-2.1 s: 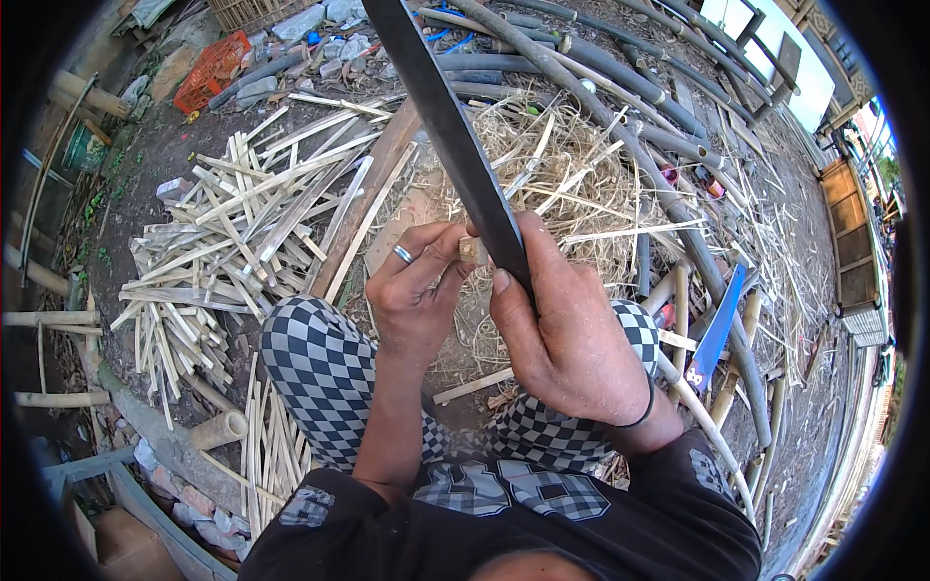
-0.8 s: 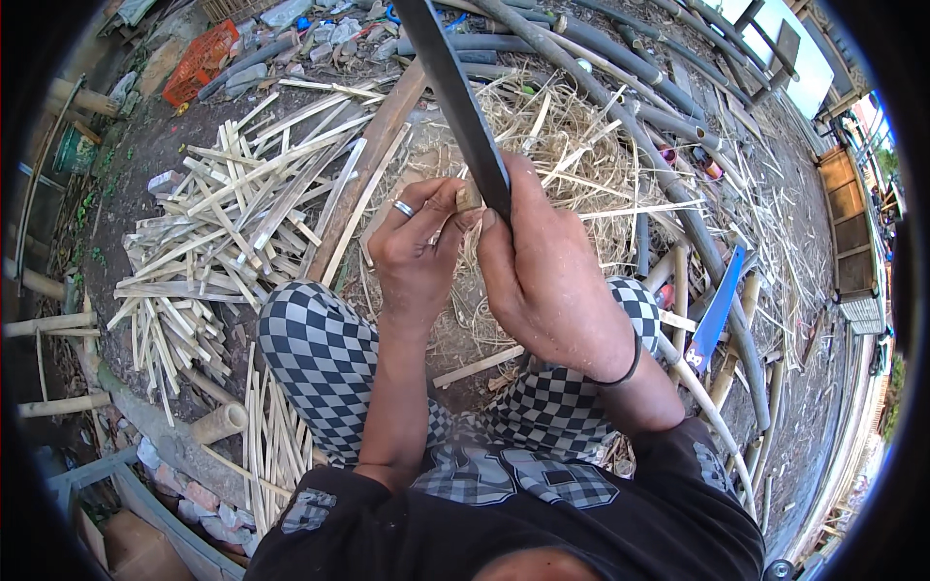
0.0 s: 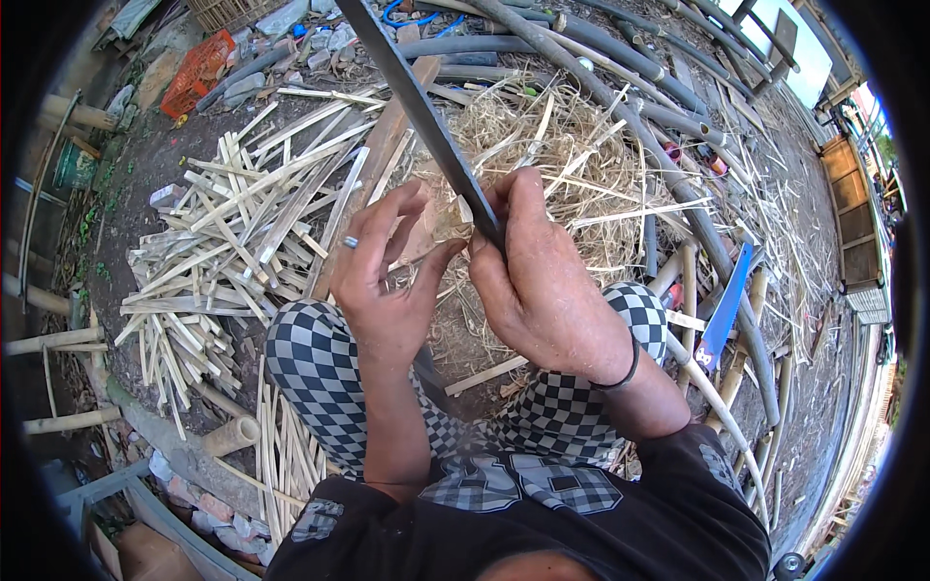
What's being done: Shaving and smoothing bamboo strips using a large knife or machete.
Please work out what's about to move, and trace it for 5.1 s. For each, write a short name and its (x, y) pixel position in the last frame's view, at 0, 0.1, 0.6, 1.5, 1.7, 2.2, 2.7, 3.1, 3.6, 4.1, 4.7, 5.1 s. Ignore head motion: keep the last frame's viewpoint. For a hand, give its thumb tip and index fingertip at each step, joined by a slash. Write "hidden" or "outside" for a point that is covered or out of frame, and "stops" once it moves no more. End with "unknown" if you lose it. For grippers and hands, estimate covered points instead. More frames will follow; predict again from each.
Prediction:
machete with dark blade: (424, 119) (431, 119) (372, 108) (282, 214) (350, 205) (377, 217) (343, 215) (352, 208) (389, 211) (360, 207) (436, 224) (431, 216)
pale bamboo strip: (464, 212) (464, 208) (423, 207) (324, 261) (317, 257) (315, 256) (314, 254) (315, 253) (332, 254) (329, 258) (329, 252) (328, 238)
left hand: (452, 239)/(414, 177) (451, 237)/(416, 186) (420, 222)/(404, 188) (290, 269)/(257, 272) (266, 272)/(237, 276) unknown
right hand: (488, 237)/(497, 200) (484, 235)/(494, 204) (443, 241)/(451, 213) (383, 281)/(379, 261) (406, 266)/(405, 252) (420, 259)/(418, 247) (401, 262)/(403, 253) (412, 259)/(415, 254) (439, 257)/(442, 249) (415, 262)/(419, 254) (459, 270)/(463, 261) (449, 256)/(455, 250)

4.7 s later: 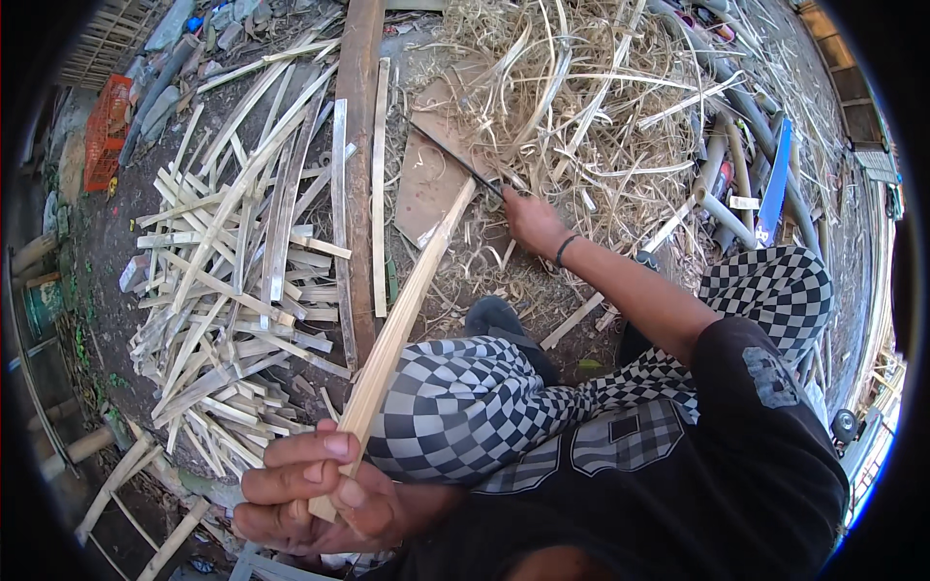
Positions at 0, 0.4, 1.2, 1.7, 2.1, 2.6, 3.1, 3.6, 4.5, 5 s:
machete with dark blade: (459, 160) (452, 153) (830, 72) (775, 165) (775, 190) (765, 204) (769, 175) (779, 161) (779, 185) (766, 172)
pale bamboo strip: (403, 317) (418, 330) (646, 241) (636, 240) (620, 224) (628, 236) (631, 220) (638, 225) (639, 236) (632, 224)
left hand: (338, 490)/(286, 478) (301, 380)/(268, 367) (670, 236)/(661, 186) (653, 254)/(647, 186) (605, 247)/(620, 176) (615, 252)/(641, 182) (644, 244)/(633, 190) (653, 242)/(639, 199) (655, 249)/(654, 210) (643, 236)/(649, 193)
right hand: (507, 206)/(507, 193) (491, 194)/(493, 184) (777, 280)/(760, 218) (742, 340)/(742, 247) (742, 339)/(738, 275) (737, 349)/(736, 275) (737, 335)/(745, 253) (741, 328)/(738, 266) (744, 341)/(745, 281) (739, 328)/(735, 273)

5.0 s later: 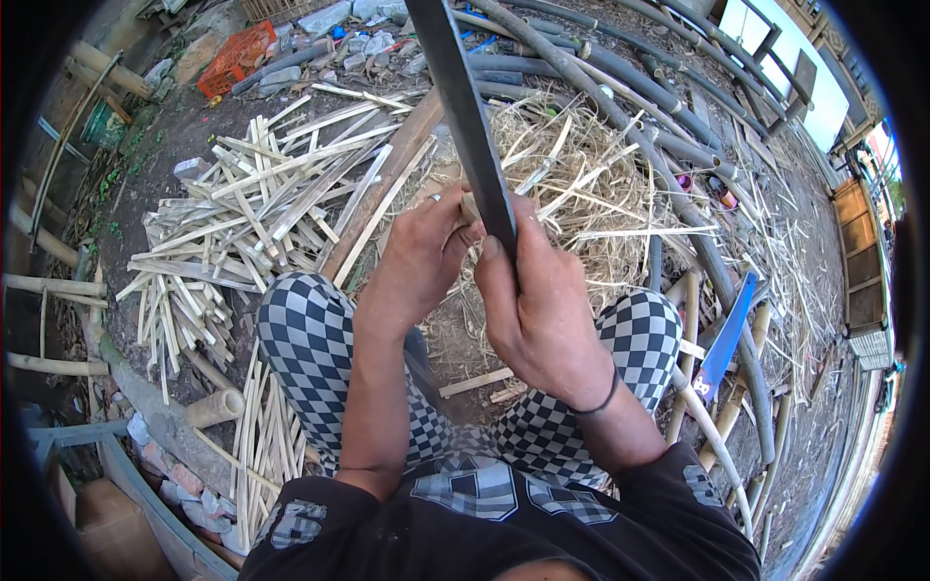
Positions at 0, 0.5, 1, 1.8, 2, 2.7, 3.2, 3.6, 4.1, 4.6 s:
pale bamboo strip: (469, 206) (463, 193) (459, 184) (454, 168) (449, 174) (448, 181) (440, 192) (460, 198) (462, 197) (471, 197)
left hand: (479, 220)/(480, 189) (460, 218)/(473, 184) (472, 207)/(462, 183) (468, 200)/(459, 169) (463, 195)/(449, 172) (459, 198)/(448, 171) (459, 205)/(448, 194) (473, 214)/(462, 182) (471, 215)/(460, 189) (480, 211)/(473, 182)
right hand: (495, 239)/(485, 196) (483, 232)/(478, 185) (484, 237)/(480, 185) (482, 237)/(496, 158) (478, 229)/(479, 166) (479, 222)/(480, 171) (490, 228)/(485, 175) (491, 228)/(489, 172) (490, 227)/(485, 179) (498, 234)/(494, 187)

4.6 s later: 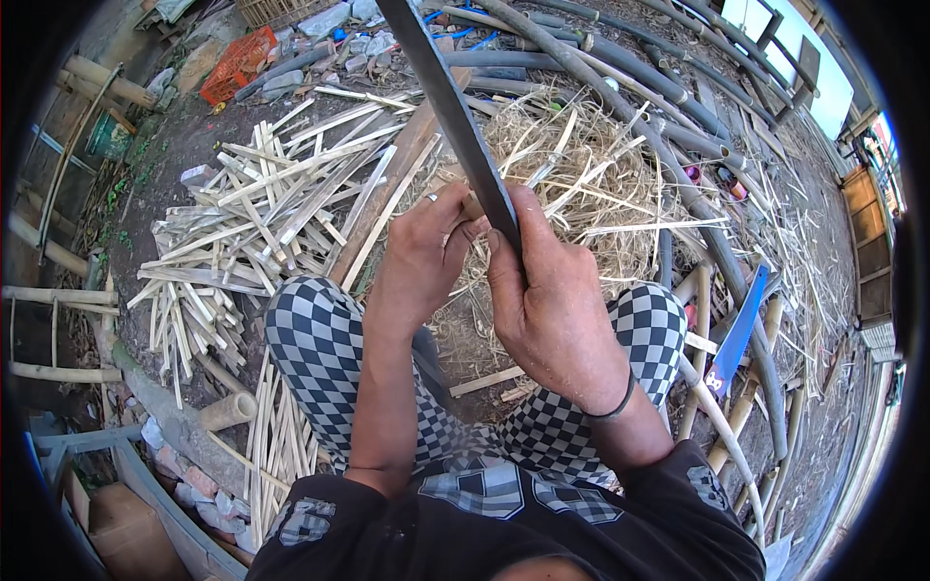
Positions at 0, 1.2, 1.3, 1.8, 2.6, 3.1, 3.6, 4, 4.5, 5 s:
machete with dark blade: (456, 123) (495, 133) (487, 133) (486, 137) (475, 135) (444, 136) (404, 130) (406, 138) (396, 137) (376, 128)
pale bamboo strip: (474, 199) (488, 197) (485, 200) (484, 194) (481, 191) (465, 202) (426, 208) (424, 207) (427, 200) (422, 196)
left hand: (483, 212)/(476, 183) (496, 214)/(486, 188) (495, 215)/(483, 189) (487, 211)/(479, 185) (487, 207)/(477, 180) (470, 215)/(470, 189) (438, 230)/(435, 201) (407, 209)/(435, 221) (432, 217)/(442, 214) (436, 219)/(439, 203)
right hand: (500, 238)/(495, 190) (504, 218)/(506, 176) (501, 219)/(504, 176) (497, 215)/(498, 175) (501, 215)/(502, 167) (479, 246)/(499, 193) (424, 292)/(459, 227) (408, 298)/(449, 228) (437, 278)/(457, 221) (447, 262)/(453, 208)

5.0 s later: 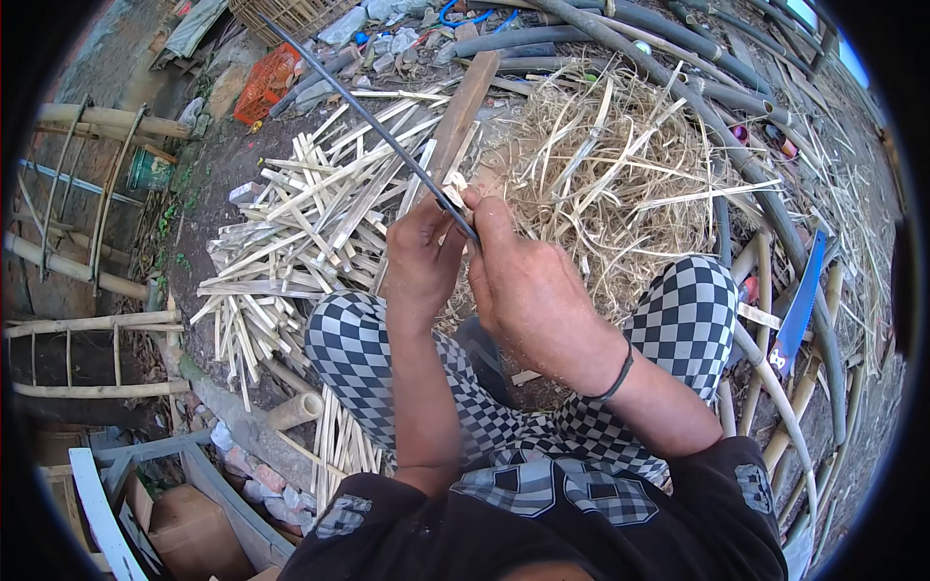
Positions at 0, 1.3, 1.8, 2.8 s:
machete with dark blade: (387, 138) (498, 165) (487, 166) (486, 225)
pale bamboo strip: (453, 193) (459, 199) (419, 209) (405, 186)
left hand: (470, 215)/(471, 198) (503, 106)/(501, 96) (477, 99)/(480, 87) (414, 84)/(422, 77)
right hand: (477, 259)/(478, 204) (515, 204)/(522, 188) (500, 208)/(504, 194) (511, 258)/(519, 252)

